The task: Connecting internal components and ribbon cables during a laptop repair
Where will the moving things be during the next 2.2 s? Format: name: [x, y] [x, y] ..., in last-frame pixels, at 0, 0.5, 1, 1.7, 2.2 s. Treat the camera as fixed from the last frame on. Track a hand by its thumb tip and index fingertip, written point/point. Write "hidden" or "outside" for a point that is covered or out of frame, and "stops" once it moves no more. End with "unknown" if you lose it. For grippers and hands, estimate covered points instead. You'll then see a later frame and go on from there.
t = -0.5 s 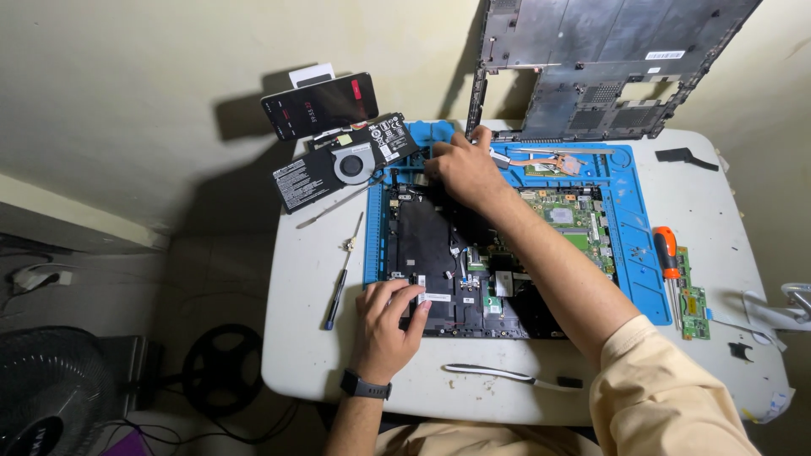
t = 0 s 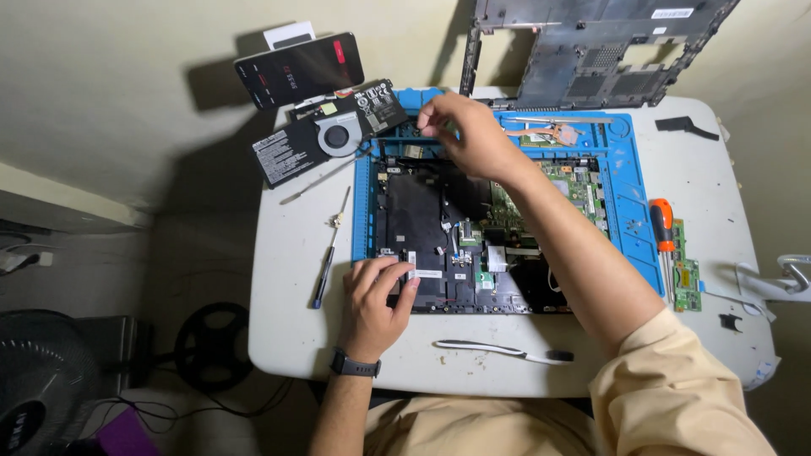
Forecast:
tiny screw: [421, 130] [462, 243] [458, 254] [459, 257] hidden
right hand: [424, 133]/[423, 126] [470, 250]/[467, 239] [468, 261]/[468, 239] [466, 265]/[469, 253] [467, 270]/[465, 250]

